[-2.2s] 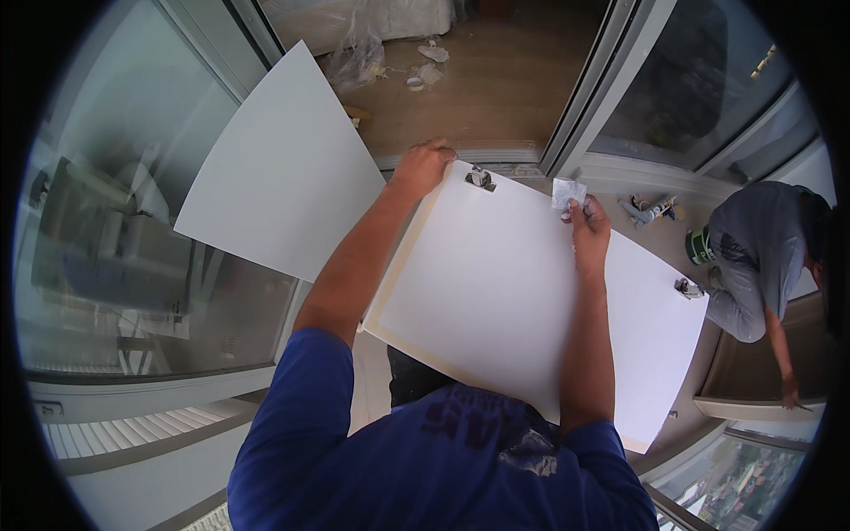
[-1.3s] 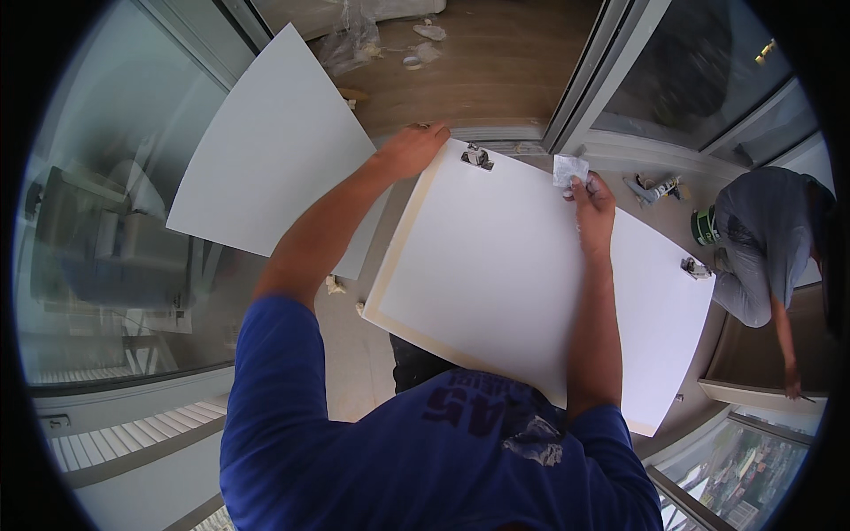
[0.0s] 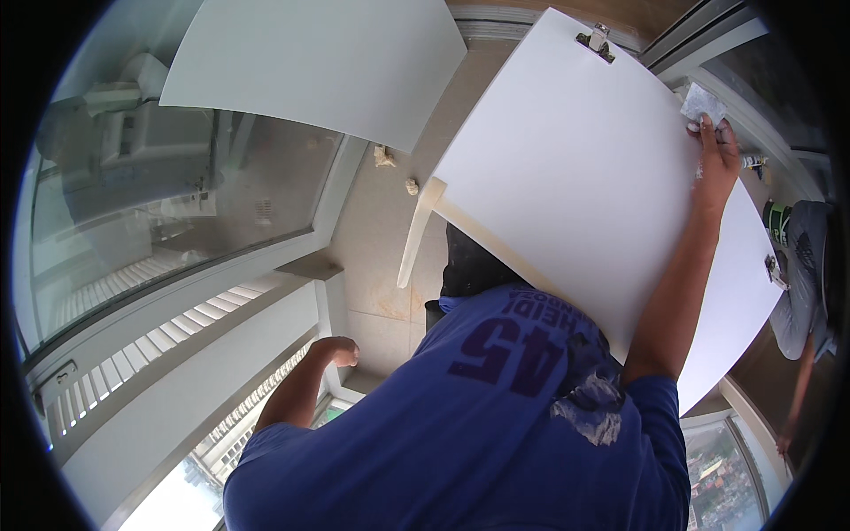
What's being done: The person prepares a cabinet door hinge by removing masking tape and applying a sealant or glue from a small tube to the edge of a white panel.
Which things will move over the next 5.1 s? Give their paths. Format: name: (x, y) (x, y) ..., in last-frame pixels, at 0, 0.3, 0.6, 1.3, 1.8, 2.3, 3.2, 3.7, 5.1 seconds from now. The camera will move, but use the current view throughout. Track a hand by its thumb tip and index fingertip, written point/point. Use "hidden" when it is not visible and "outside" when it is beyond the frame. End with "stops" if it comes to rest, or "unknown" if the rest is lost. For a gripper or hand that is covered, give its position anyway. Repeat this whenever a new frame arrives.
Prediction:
white cabinet door with hinges: (611, 212) (615, 211) (615, 207) (612, 210) (656, 226) (676, 257) (676, 247) (665, 223) (622, 218)
small grey sandpaper piece: (703, 105) (705, 106) (704, 105) (704, 107) (669, 91) (671, 89) (674, 83) (663, 78) (544, 158)
short masking tape strip: (416, 236) (416, 236) (431, 192) (428, 221) hidden hidden hidden hidden hidden
left hand: (363, 360)/(360, 359) (405, 234)/(394, 215) (440, 186)/(428, 171) (429, 234)/(418, 238) (416, 224)/(400, 196) (428, 202)/(425, 195) (402, 165)/(394, 167) (368, 206)/(367, 205) (510, 180)/(543, 148)
right hand: (704, 119)/(704, 113) (707, 120)/(706, 115) (706, 118)/(703, 113) (707, 118)/(703, 112) (675, 106)/(676, 104) (677, 103)/(678, 99) (679, 97)/(682, 94) (669, 94)/(669, 89) (596, 155)/(581, 114)

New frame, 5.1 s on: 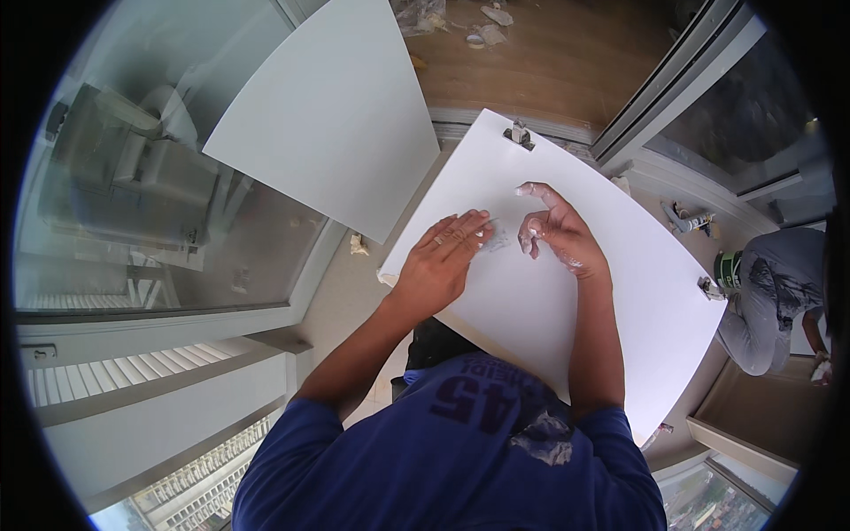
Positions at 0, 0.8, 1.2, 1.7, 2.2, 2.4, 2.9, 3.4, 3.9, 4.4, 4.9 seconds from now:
small grey sandpaper piece: (491, 236) (488, 118) (490, 124) (498, 122) (497, 122) (487, 120) (478, 106) (472, 104) (472, 106) (474, 101) (494, 119)
left hand: (465, 256)/(490, 228) (500, 138)/(483, 107) (499, 142)/(481, 111) (508, 136)/(495, 110) (493, 134)/(497, 116) (486, 127)/(485, 109) (485, 108)/(481, 114) (477, 105)/(470, 105) (478, 112)/(474, 108) (489, 111)/(482, 104) (489, 132)/(499, 117)
right hand: (530, 229)/(520, 199) (636, 202)/(644, 194) stops

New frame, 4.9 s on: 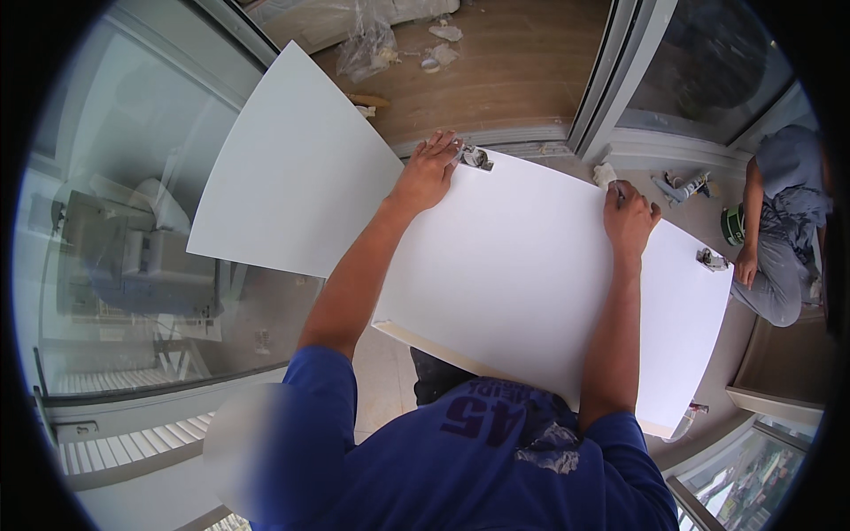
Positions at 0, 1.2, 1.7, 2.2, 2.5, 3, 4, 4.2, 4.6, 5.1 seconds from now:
small grey sandpaper piece: (450, 146) (434, 163) (444, 143) (443, 152) (426, 198) (425, 184) (409, 231) (399, 282) (427, 198) (402, 281)
left hand: (449, 161)/(455, 143) (435, 179)/(436, 159) (442, 159)/(442, 143) (443, 165)/(442, 147) (420, 217)/(424, 196) (426, 201)/(425, 180) (407, 255)/(408, 231) (398, 293)/(401, 268) (423, 222)/(427, 199) (398, 297)/(401, 272)
right hand: (615, 190)/(618, 187) (615, 189)/(617, 187) (612, 188)/(614, 185) (616, 190)/(617, 188) (613, 192)/(616, 190) (612, 185)/(616, 182) (610, 191)/(614, 189) (621, 196)/(625, 194) (614, 195)/(616, 194) (636, 199)/(636, 197)

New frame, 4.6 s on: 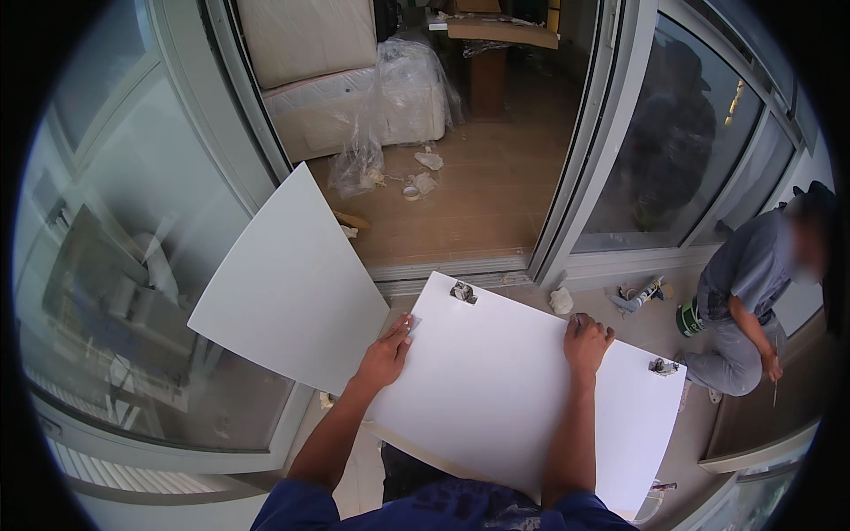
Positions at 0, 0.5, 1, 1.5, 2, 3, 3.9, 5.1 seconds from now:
small grey sandpaper piece: (410, 323) (381, 395) (446, 270) (445, 264) (452, 275) hidden (408, 262) (391, 374)
left hand: (405, 344)/(409, 323) (377, 409)/(381, 387) (444, 283)/(446, 266) (445, 278)/(445, 261) (450, 283)/(455, 267) (442, 282)/(451, 272) (394, 278)/(411, 262) (386, 397)/(396, 374)
right hand: (576, 321)/(578, 320) (595, 323)/(596, 320) (588, 319)/(588, 316) (583, 319)/(584, 314) (582, 318)/(583, 313) (582, 318)/(584, 314) (583, 317)/(584, 314) (595, 319)/(598, 317)

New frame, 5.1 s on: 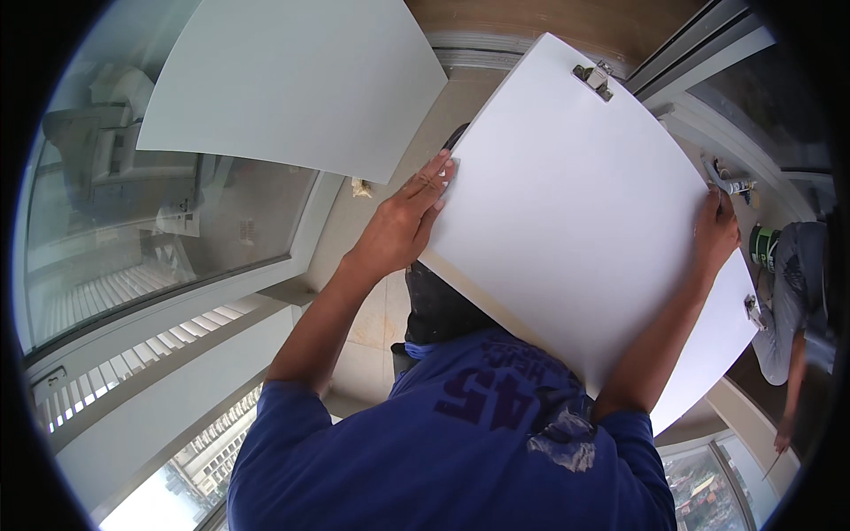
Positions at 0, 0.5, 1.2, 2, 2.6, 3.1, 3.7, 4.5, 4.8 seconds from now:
white cabinet door with hinges: (584, 232) (595, 230) (582, 242) (586, 239) (580, 237) (580, 239) (578, 242) (579, 234) (569, 240)
small grey sandpaper piece: (448, 167) (527, 62) (406, 237) (406, 223) (387, 250) (391, 242) (390, 230) (540, 25) (483, 65)
left hand: (437, 201)/(455, 169) (524, 80)/(534, 62) (394, 266)/(411, 233) (394, 253)/(413, 219) (377, 276)/(393, 246) (381, 265)/(398, 237) (381, 249)/(401, 220) (523, 43)/(532, 29) (466, 60)/(479, 49)
right hand: (715, 190)/(714, 188) (709, 194)/(707, 190) (717, 183)/(722, 179) (714, 176)/(717, 170) (713, 175)/(718, 170) (713, 179)/(717, 174) stops

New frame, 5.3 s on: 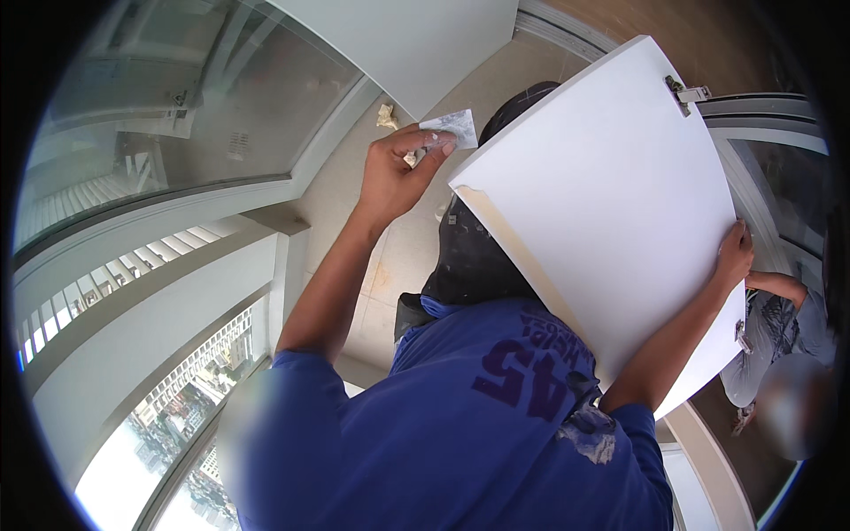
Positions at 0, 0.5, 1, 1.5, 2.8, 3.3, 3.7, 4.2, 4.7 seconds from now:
white cabinet door with hinges: (622, 226) (630, 219) (630, 220) (638, 237) (633, 242) stops
small grey sandpaper piece: (449, 131) (433, 151) (437, 164) (436, 165) (656, 167) (649, 163) (647, 162) (500, 173) (465, 185)
long masking tape strip: (505, 236) (505, 236) (505, 236) (505, 236) (512, 223) (508, 229) (538, 272) stops
left hand: (448, 147)/(451, 134) (440, 167)/(437, 155) (453, 171)/(438, 150) (449, 172)/(443, 166) (460, 180)/(458, 158) (454, 174)/(454, 172) (543, 327)/(547, 320) (485, 187)/(502, 148) (446, 215)/(484, 195)
right hand: (740, 219)/(742, 221) (741, 218)/(741, 221) (738, 220)/(737, 224) (729, 225)/(726, 227) (661, 162)/(657, 168) (653, 159)/(649, 162) (650, 158)/(647, 161) (525, 182)/(521, 174) (622, 144)/(614, 139)

